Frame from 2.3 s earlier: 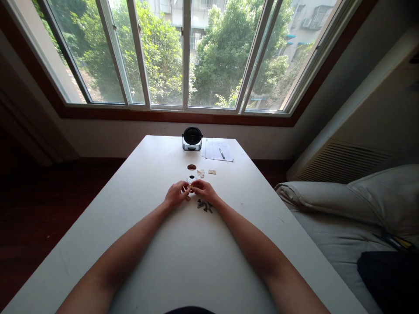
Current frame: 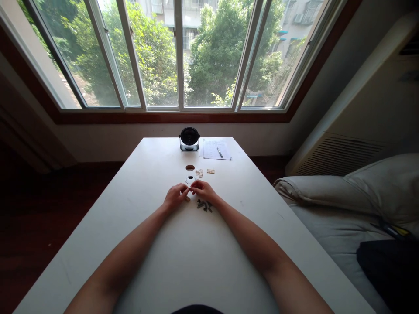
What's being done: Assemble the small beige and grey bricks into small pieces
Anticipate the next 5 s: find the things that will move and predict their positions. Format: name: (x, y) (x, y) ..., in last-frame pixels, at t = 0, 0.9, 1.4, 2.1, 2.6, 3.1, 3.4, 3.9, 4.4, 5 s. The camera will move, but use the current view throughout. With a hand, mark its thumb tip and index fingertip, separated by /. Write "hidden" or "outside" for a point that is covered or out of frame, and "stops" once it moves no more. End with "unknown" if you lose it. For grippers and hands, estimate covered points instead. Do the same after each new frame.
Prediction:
small beige brick piece: (189, 188) (193, 188) (225, 177) (221, 175) (222, 173) stops
small beige brick piece: (187, 200) (187, 200) hidden hidden (191, 196) (192, 194) (191, 190) (190, 189) stops
right hand: (191, 189)/(192, 188) (194, 187)/(195, 186) (227, 178)/(226, 177) (222, 178)/(220, 176) (219, 178)/(219, 173) (220, 177)/(222, 171) (210, 178)/(206, 177) (192, 191)/(188, 186) stops

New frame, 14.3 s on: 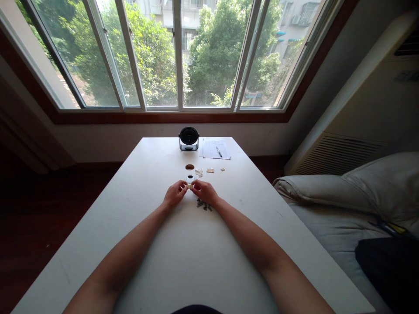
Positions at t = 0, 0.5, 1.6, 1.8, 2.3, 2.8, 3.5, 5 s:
small beige brick piece: (189, 186) (190, 186) (190, 186) (190, 186) (191, 185) (219, 172) (222, 173) (224, 171)
right hand: (192, 189)/(192, 186) (192, 189)/(192, 186) (193, 188)/(192, 185) (193, 188)/(192, 185) (195, 188)/(194, 185) (222, 176)/(223, 175) (224, 175)/(223, 174) (210, 179)/(207, 175)

